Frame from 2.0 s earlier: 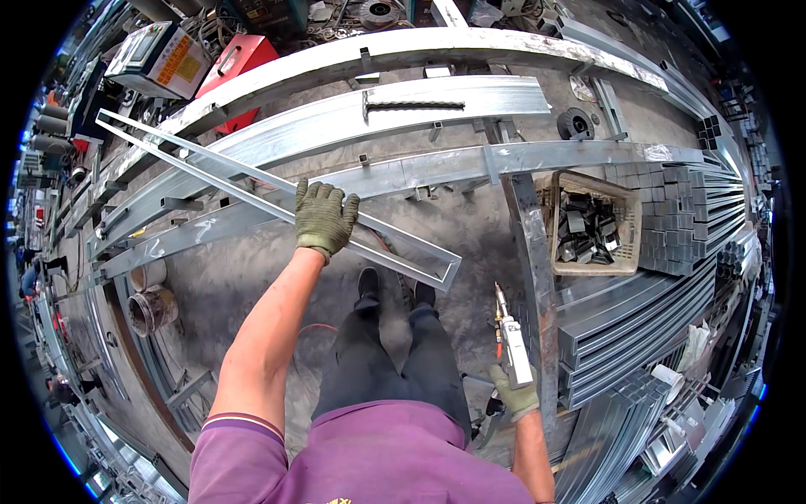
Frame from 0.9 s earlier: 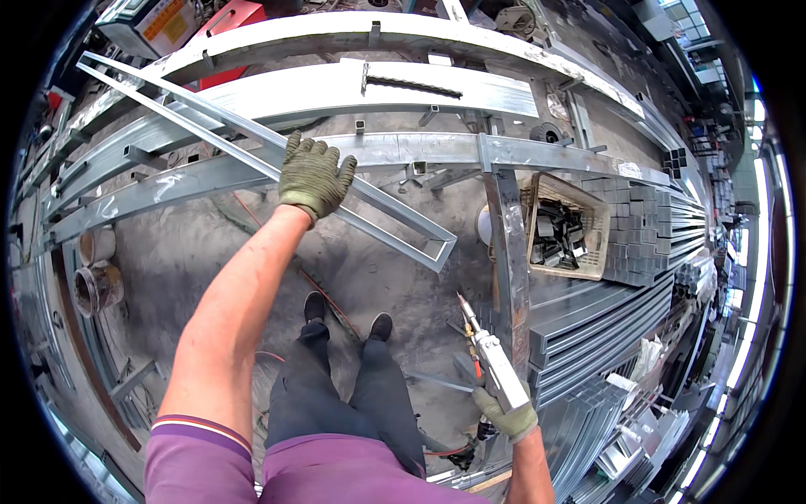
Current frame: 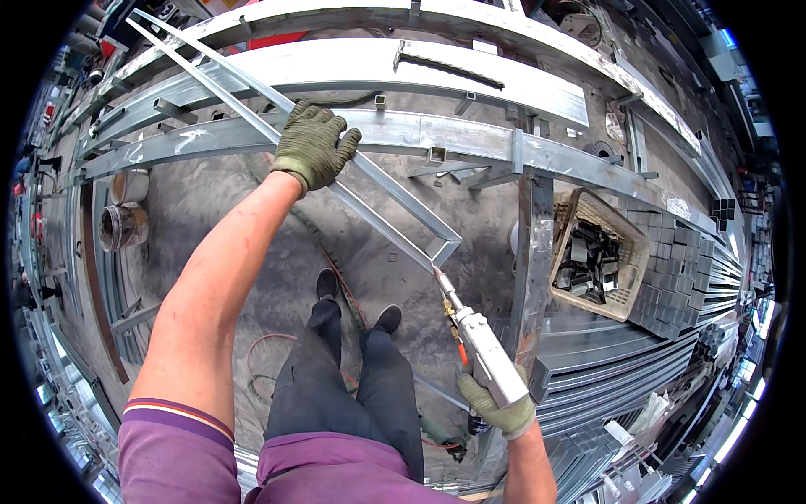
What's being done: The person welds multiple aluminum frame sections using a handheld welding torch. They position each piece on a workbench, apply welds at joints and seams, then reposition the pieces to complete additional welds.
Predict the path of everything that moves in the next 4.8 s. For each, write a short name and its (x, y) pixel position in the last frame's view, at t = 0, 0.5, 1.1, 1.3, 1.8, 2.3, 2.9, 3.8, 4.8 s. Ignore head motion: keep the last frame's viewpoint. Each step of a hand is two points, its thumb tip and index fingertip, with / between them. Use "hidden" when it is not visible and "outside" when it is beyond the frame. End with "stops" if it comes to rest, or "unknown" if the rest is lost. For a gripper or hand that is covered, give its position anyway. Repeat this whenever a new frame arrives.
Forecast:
silver handheld welding torch: (487, 353) (485, 350) (483, 350) (484, 351) (483, 354) (482, 357) (483, 360) (447, 386) (448, 369)
right hand: (464, 383)/(468, 369) (463, 379)/(467, 369) (461, 378)/(467, 362) (462, 378)/(467, 363) (461, 379)/(466, 365) (460, 387)/(465, 368) (460, 389)/(466, 372) (423, 407)/(436, 396) (419, 391)/(429, 378)

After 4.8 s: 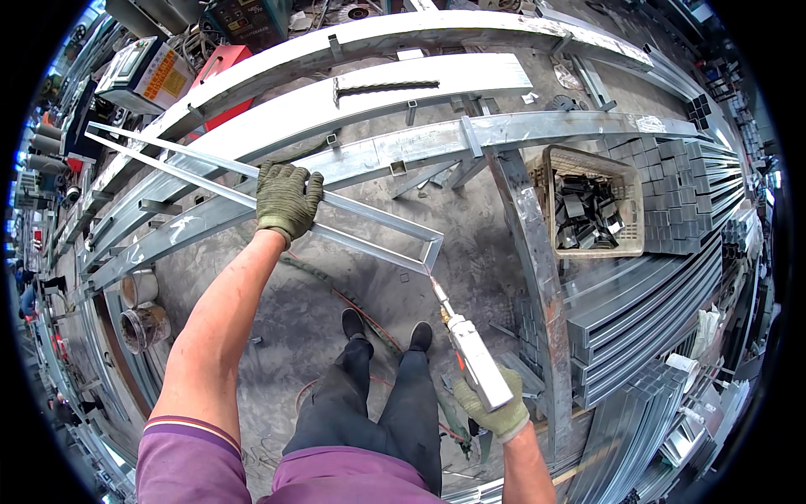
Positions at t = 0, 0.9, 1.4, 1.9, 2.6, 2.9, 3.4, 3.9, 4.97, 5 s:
long narrow rectangular metal frame: (252, 186) (252, 186) (252, 186) (252, 187) (254, 185) (252, 184) (254, 173) (258, 156) (254, 168) (253, 167)
silver handheld welding torch: (476, 359) (475, 356) (476, 356) (476, 357) (466, 377) (453, 377) (465, 361) (469, 355) (508, 314) (511, 314)
left hand: (318, 177)/(305, 179) (317, 178)/(305, 178) (318, 178)/(305, 180) (318, 178)/(305, 180) (328, 181)/(314, 176) (328, 231)/(319, 172) (311, 231)/(326, 187) (324, 200)/(339, 149) (311, 155)/(297, 168) (310, 155)/(296, 168)
right hand: (456, 388)/(461, 373) (453, 383)/(461, 371) (460, 383)/(466, 369) (459, 384)/(466, 371) (446, 403)/(457, 392) (434, 403)/(441, 395) (449, 385)/(458, 377) (451, 378)/(460, 368) (483, 340)/(483, 331) (484, 336)/(485, 331)

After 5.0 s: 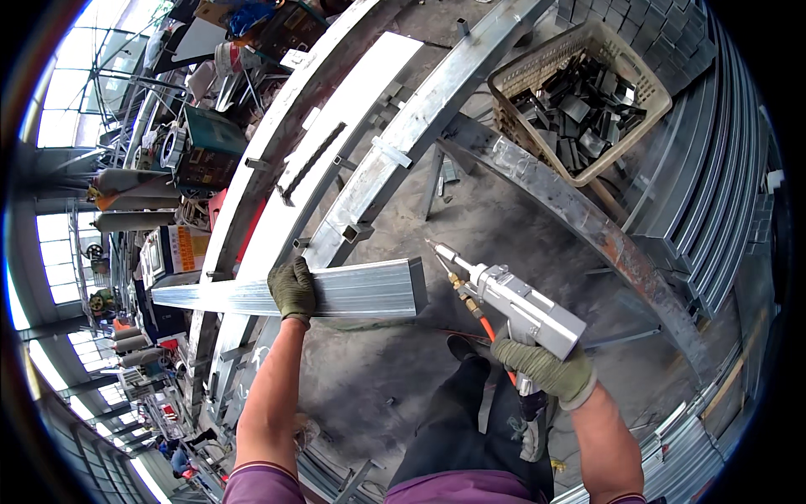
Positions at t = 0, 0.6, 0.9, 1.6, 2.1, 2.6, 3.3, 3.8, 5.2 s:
silver handheld welding torch: (521, 310) (498, 330) (496, 332) (487, 326) (488, 328) (487, 330) (487, 331) (488, 334) (490, 342)
right hand: (496, 352)/(498, 344) (471, 364)/(474, 344) (471, 366)/(473, 345) (462, 361)/(464, 341) (461, 363)/(463, 337) (459, 366)/(463, 339) (461, 368)/(464, 343) (462, 372)/(463, 346) (465, 379)/(468, 354)

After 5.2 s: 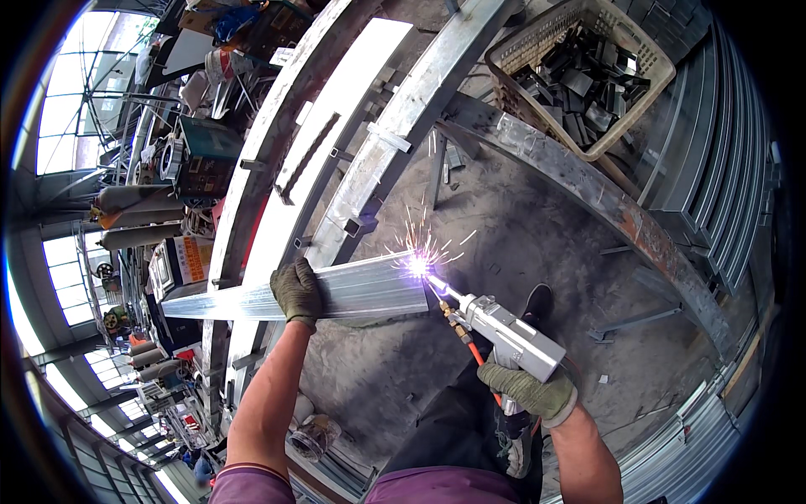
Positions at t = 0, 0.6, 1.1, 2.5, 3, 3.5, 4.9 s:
silver handheld welding torch: (508, 335) (509, 339) (509, 342) (512, 351) (512, 354) (512, 357) (514, 364)
right hand: (483, 377)/(485, 349) (483, 381)/(487, 351) (485, 384)/(488, 352) (485, 390)/(491, 361) (488, 395)/(494, 365) (488, 398)/(493, 372) (489, 402)/(494, 376)

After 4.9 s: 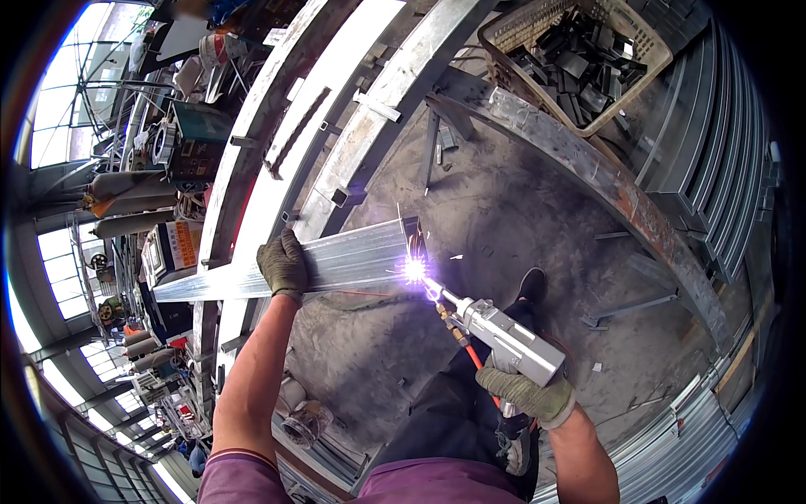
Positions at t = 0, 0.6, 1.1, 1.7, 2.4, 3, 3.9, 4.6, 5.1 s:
silver handheld welding torch: (508, 340) (507, 343) (507, 344) (508, 346) (509, 349) (508, 349) (516, 356) (550, 328) (540, 356)
left hand: (288, 233)/(292, 240) (288, 232)/(291, 237) (288, 232)/(292, 238) (289, 231)/(292, 242) (289, 231)/(292, 237) (288, 231)/(292, 239) (291, 231)/(295, 244) (318, 228)/(314, 236) (324, 279)/(315, 230)
right hand: (481, 381)/(486, 353) (482, 382)/(485, 359) (482, 383)/(485, 356) (485, 384)/(486, 360) (483, 388)/(487, 367) (483, 389)/(490, 373) (501, 390)/(508, 369) (532, 360)/(540, 351) (511, 379)/(520, 374)

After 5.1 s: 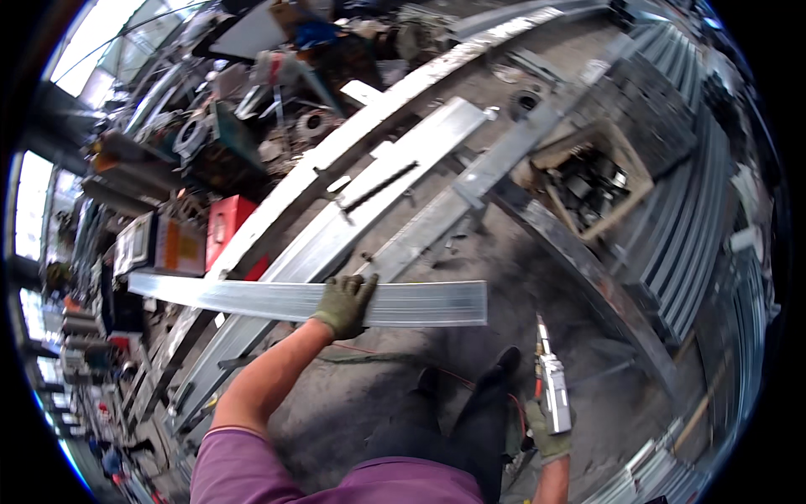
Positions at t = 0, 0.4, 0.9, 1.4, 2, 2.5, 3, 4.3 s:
long narrow rectangular metal frame: (306, 301) (315, 322) (336, 311) (333, 303) (335, 317) (344, 313) (350, 313) (340, 293)
silver handheld welding torch: (553, 388) (542, 403) (557, 415) (554, 415) (556, 417) (555, 418) (549, 415) (556, 396)
left hand: (367, 320)/(373, 275) (368, 338)/(379, 305) (384, 334)/(410, 284) (386, 310)/(409, 275) (396, 322)/(405, 316) (409, 310)/(419, 287) (418, 341)/(421, 304) (410, 314)/(401, 265)
right hand: (532, 406)/(537, 403) (520, 417)/(528, 409) (529, 426)/(536, 422) (528, 426)/(534, 424) (529, 426)/(534, 425) (526, 430)/(529, 428) (522, 423)/(526, 423) (532, 413)/(540, 401)

